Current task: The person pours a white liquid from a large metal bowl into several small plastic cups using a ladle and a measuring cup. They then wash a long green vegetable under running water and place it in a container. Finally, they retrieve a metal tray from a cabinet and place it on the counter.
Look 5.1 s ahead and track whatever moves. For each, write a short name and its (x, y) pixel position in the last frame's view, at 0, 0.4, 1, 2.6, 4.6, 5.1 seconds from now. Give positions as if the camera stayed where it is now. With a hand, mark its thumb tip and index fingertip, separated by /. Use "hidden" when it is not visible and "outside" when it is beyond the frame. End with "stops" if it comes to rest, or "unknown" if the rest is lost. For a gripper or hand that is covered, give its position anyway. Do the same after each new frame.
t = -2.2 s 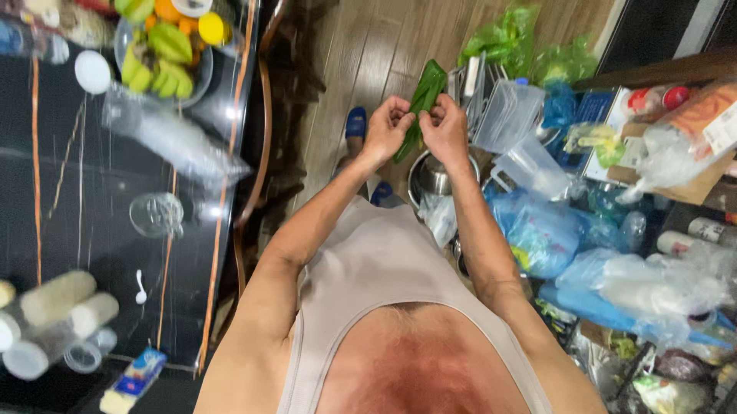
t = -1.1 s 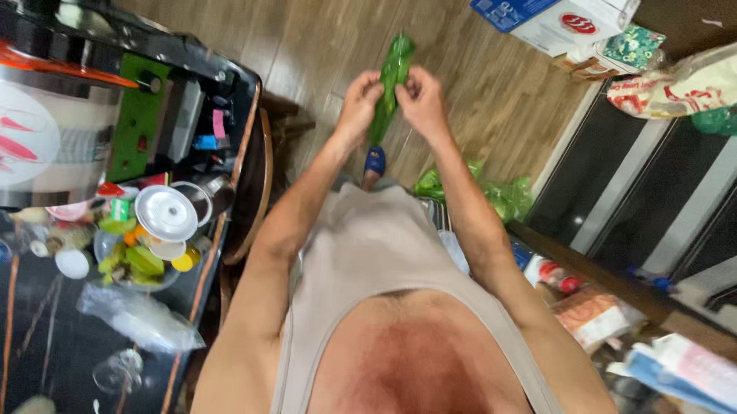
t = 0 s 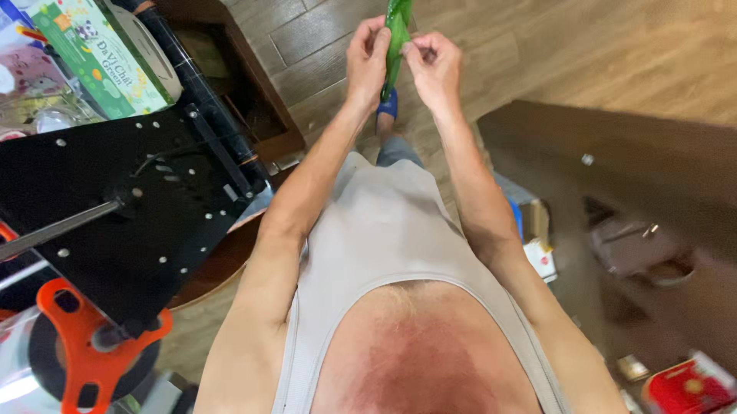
long green vegetable leaf: (396, 34) outside outside outside hidden outside
left hand: (386, 30)/(391, 22) outside outside outside outside outside
right hand: (408, 46)/(409, 49) outside outside outside outside outside

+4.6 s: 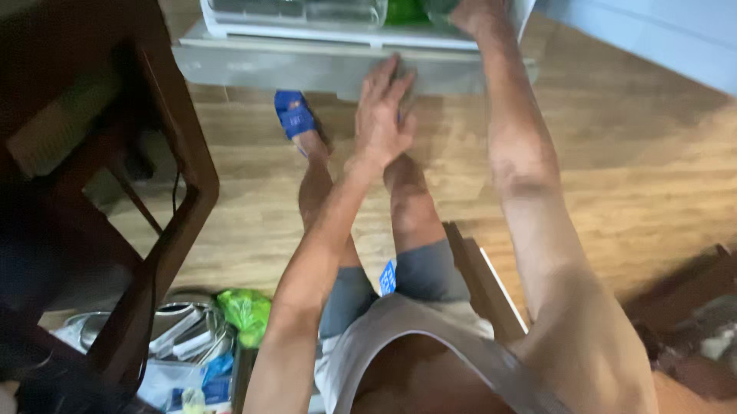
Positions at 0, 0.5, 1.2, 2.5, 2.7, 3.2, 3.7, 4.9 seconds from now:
refrigerator drawer with grey-brown front: (351, 52) (362, 44) outside outside outside outside outside hidden
left hand: (407, 116)/(408, 76) (360, 149)/(353, 128) (350, 156)/(341, 133) (277, 281)/(260, 260) (276, 336)/(258, 316) (246, 405)/(231, 390) outside outside
right hand: (455, 14)/(458, 4) (377, 122)/(374, 104) (393, 27)/(387, 15) (320, 227)/(313, 209) (280, 265)/(272, 244) (232, 363)/(223, 347) outside outside

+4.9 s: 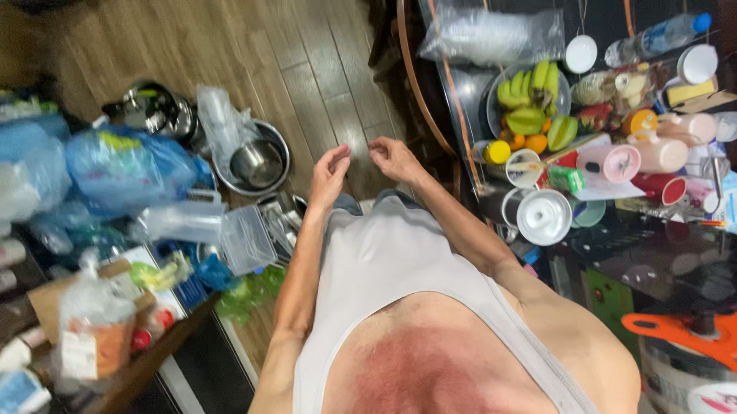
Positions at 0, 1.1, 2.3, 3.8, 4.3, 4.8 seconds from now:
blue and white carton: hidden hidden outside outside outside (403, 98)
left hand: (347, 162)/(347, 149) outside outside outside outside (388, 82)/(420, 88)
right hand: (373, 157)/(371, 148) outside outside outside outside (396, 109)/(409, 118)

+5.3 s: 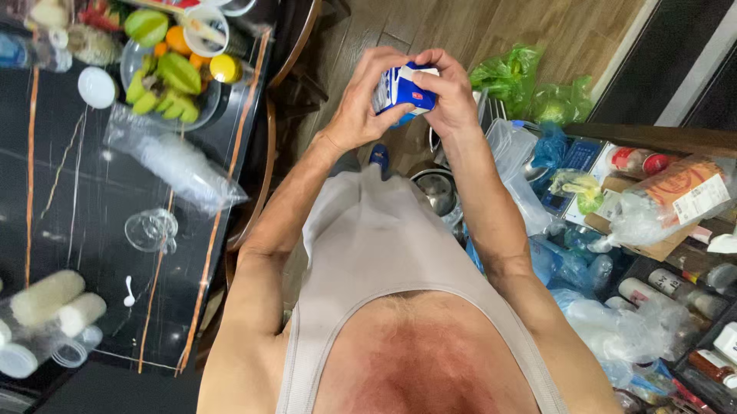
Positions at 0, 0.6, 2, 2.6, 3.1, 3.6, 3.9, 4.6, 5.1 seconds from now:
blue and white carton: (407, 90) outside hidden hidden hidden hidden hidden hidden hidden
left hand: (409, 107)/(402, 66) outside unknown
right hand: (417, 74)/(420, 58) outside unknown

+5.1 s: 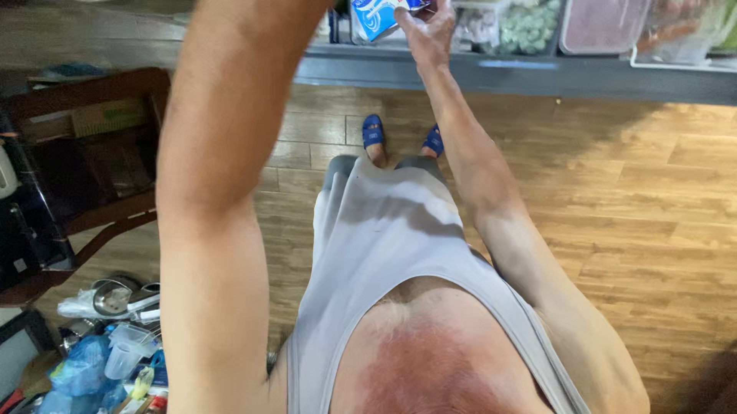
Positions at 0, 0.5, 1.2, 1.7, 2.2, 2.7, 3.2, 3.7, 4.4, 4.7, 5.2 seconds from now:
blue and white carton: (386, 14) hidden hidden hidden (335, 34) hidden hidden hidden hidden hidden hidden
white chest freezer lid with grey handle: hidden hidden hidden hidden outside (406, 57) (491, 36) outside outside hidden hidden
right hand: (399, 11)/outside (340, 5)/outside (332, 18)/(338, 4) (524, 52)/(524, 49) (710, 110)/(689, 106) (585, 116)/(559, 99) (535, 101)/(523, 94) (377, 117)/(376, 115) (207, 195)/(207, 190) (162, 212)/(162, 205) (85, 287)/(86, 282)

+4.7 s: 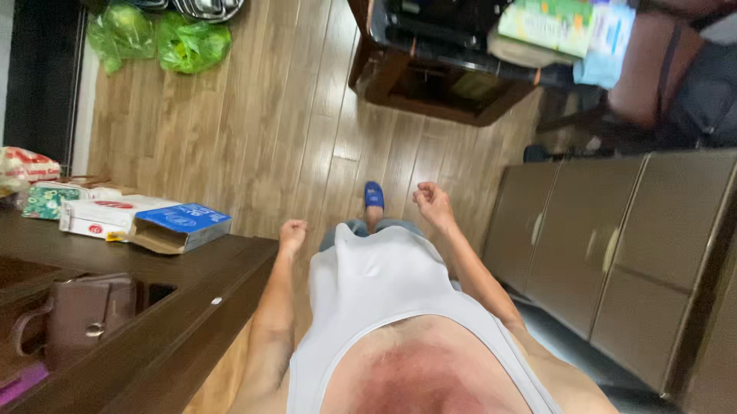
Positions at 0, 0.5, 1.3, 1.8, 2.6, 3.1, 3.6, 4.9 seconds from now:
left hand: (308, 213)/(308, 213) (265, 176)/(266, 177) outside outside outside outside outside outside
right hand: (416, 194)/(419, 187) (351, 73)/(352, 68) outside outside outside outside outside outside

